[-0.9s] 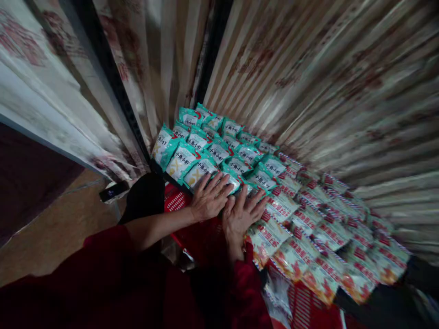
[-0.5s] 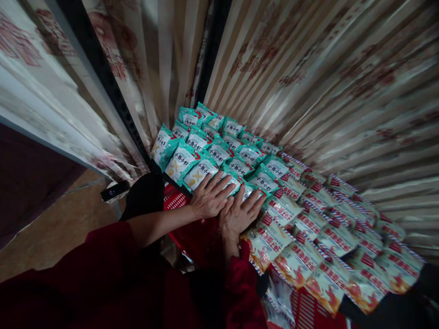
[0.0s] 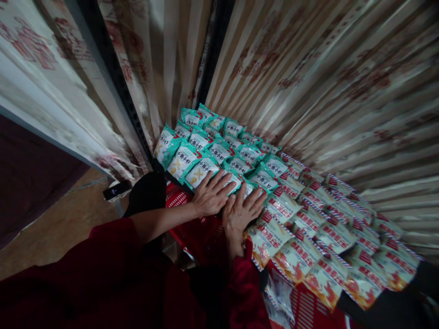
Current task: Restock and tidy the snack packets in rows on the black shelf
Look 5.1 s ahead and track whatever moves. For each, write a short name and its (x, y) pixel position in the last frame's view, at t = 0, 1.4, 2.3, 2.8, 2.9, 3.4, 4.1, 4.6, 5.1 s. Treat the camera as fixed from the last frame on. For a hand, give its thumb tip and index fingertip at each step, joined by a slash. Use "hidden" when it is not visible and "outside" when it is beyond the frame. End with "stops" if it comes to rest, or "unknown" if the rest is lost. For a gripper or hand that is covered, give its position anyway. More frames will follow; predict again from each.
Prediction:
left hand: (227, 198)/(235, 184) (227, 195)/(235, 181) (232, 196)/(241, 183) (232, 196)/(241, 184) (232, 196)/(241, 184) (232, 204)/(244, 191) (232, 201)/(242, 188) (236, 206)/(249, 194) (235, 208)/(245, 195)
right hand: (232, 196)/(245, 184) (232, 195)/(243, 183) (238, 197)/(247, 184) (238, 197)/(247, 184) (240, 198)/(249, 185) (238, 200)/(247, 186) (237, 198)/(245, 186) (241, 199)/(251, 186) (252, 186)/(260, 175)

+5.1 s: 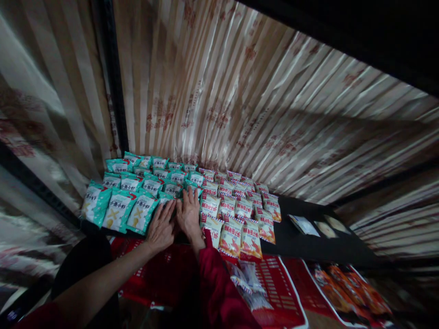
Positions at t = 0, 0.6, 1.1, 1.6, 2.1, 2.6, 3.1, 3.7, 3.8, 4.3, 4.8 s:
left hand: (178, 225)/(180, 210) (174, 227)/(176, 220) (176, 226)/(179, 219) (178, 224)/(182, 214) (178, 225)/(182, 215) (179, 225)/(183, 212) (177, 226)/(181, 211) (178, 225)/(182, 212) (178, 226)/(184, 213) stops
right hand: (180, 201)/(184, 191) (175, 189)/(176, 184) (181, 182)/(179, 180) (182, 175)/(180, 174) (181, 172)/(179, 175) (193, 168)/(190, 164) (193, 210)/(197, 203) (187, 223)/(193, 213) (188, 221)/(195, 212) (196, 205)/(199, 199) (197, 199)/(198, 193)

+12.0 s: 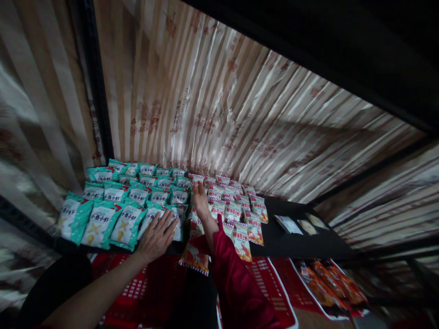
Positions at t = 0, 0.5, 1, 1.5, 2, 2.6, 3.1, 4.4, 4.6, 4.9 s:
left hand: (174, 234)/(179, 220) (173, 235)/(179, 223) (172, 239)/(180, 225) (176, 250)/(182, 235) (176, 253)/(183, 236) (179, 256)/(188, 241) (189, 241)/(194, 228) (197, 189)/(199, 190) (193, 203)/(195, 203) (195, 214)/(198, 214)
right hand: (195, 184)/(198, 182) (206, 220)/(206, 212) (207, 256)/(207, 243) (199, 258)/(201, 243) (197, 257)/(200, 243) (204, 240)/(204, 229) (214, 193)/(210, 190) (199, 176)/(196, 181) (198, 176)/(196, 184) (198, 178)/(197, 181)

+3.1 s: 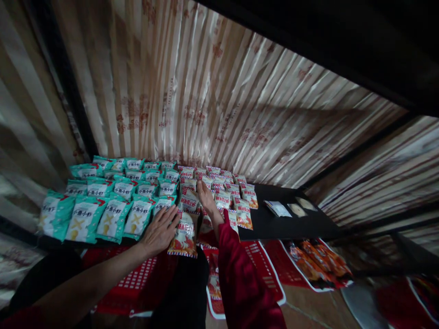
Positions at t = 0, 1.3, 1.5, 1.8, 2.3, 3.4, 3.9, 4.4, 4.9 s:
left hand: (176, 229)/(181, 217) (184, 179)/(187, 181) (180, 193)/(183, 193) (181, 203)/(185, 203) (180, 236)/(189, 231) (175, 259)/(190, 249) (177, 258)/(191, 247) (174, 252)/(188, 243) (185, 243)/(195, 228)
right hand: (199, 181)/(197, 179) (187, 167)/(185, 173) (186, 167)/(185, 175) (186, 169)/(187, 172) (188, 171)/(188, 169) (190, 183)/(188, 177) (189, 183)/(188, 179) (187, 179)/(187, 178) (186, 179)/(186, 175)

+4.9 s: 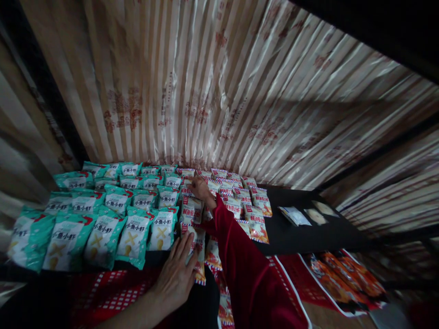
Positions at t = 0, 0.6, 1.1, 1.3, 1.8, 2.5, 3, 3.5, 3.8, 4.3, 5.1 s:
orange and white snack packet with striped edges: (194, 252) (193, 250) (192, 251) (192, 252) (192, 251) (192, 251) (192, 250) (191, 251) (190, 252) (187, 248) (190, 240)
orange and white snack packet with striped edges: (191, 212) (190, 208) (190, 208) (190, 207) (189, 206) (189, 200) (188, 202) (188, 205) (189, 209) stops
left hand: (189, 267)/(201, 248) (188, 266)/(200, 248) (187, 268)/(199, 248) (187, 268)/(199, 248) (187, 267)/(199, 248) (188, 267)/(198, 247) (187, 267)/(199, 247) (189, 267)/(199, 248) (186, 267)/(197, 253) (179, 268)/(196, 252) (181, 264)/(199, 249)
right hand: (189, 186)/(188, 180) (194, 209)/(193, 202) (195, 206)/(192, 197) (195, 204)/(190, 196) (194, 201)/(188, 196) (193, 193)/(191, 187) (195, 196)/(190, 187) (200, 208)/(199, 196) (202, 231)/(199, 218) (198, 237)/(195, 222) (199, 232)/(202, 216)

